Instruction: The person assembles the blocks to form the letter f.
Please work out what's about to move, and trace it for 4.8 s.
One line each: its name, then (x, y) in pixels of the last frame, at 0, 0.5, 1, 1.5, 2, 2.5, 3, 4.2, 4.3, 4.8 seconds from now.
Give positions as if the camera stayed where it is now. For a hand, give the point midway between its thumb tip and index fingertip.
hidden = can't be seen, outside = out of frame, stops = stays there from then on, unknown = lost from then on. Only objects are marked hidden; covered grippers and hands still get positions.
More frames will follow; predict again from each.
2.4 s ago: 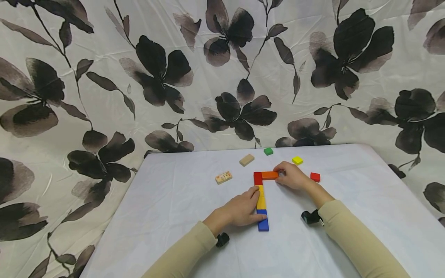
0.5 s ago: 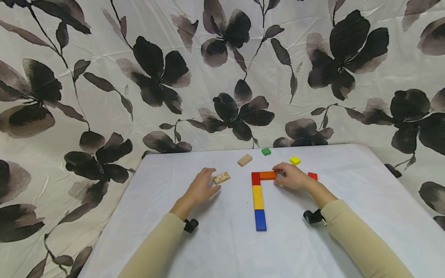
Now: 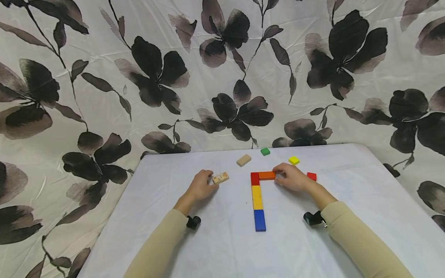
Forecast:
wooden block with printed picture: (220, 178) (221, 178) (222, 178) (228, 178) (236, 179) (239, 178) stops
left hand: (210, 178) (210, 180) (211, 180) (217, 180) (225, 181) (228, 180) (230, 179) stops

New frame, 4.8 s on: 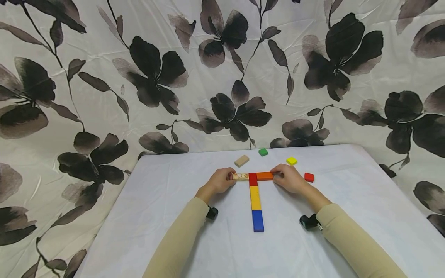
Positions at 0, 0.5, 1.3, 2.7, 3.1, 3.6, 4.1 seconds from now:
left hand: (230, 177) (230, 177) (231, 177) (241, 188) (250, 197) (251, 199) unknown

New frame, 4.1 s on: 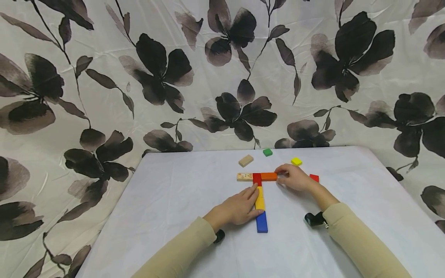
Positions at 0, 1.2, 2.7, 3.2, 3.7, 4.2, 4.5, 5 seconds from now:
plain wooden block: (245, 161) (245, 161) (245, 161) (246, 162) (249, 163) (257, 164) stops
right hand: (268, 175) (262, 165) (240, 163) (241, 165) (244, 166) (251, 166) stops

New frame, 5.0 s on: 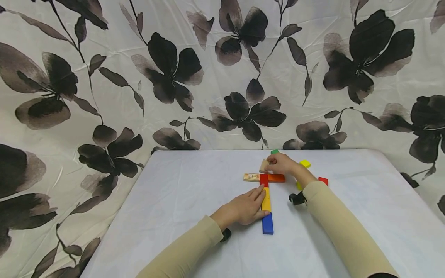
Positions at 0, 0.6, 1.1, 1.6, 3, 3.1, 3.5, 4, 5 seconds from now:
right hand: (258, 164) (259, 163) (258, 164) (258, 164) (263, 163) (264, 164) (272, 164) (285, 162) (304, 181)

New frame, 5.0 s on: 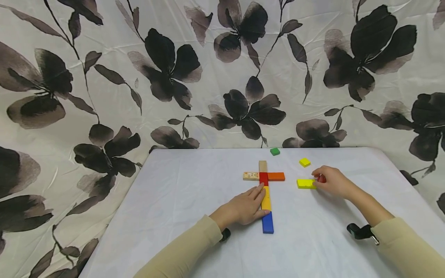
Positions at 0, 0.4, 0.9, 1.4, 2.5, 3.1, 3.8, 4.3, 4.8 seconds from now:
long lemon-yellow block: (307, 184) (306, 184) (302, 183) (299, 181) (300, 177) (292, 165) (281, 160) (275, 155) (267, 153)
right hand: (304, 179) (305, 183) (300, 180) (293, 181) (293, 178) (286, 166) (275, 160) (270, 157) (262, 154)

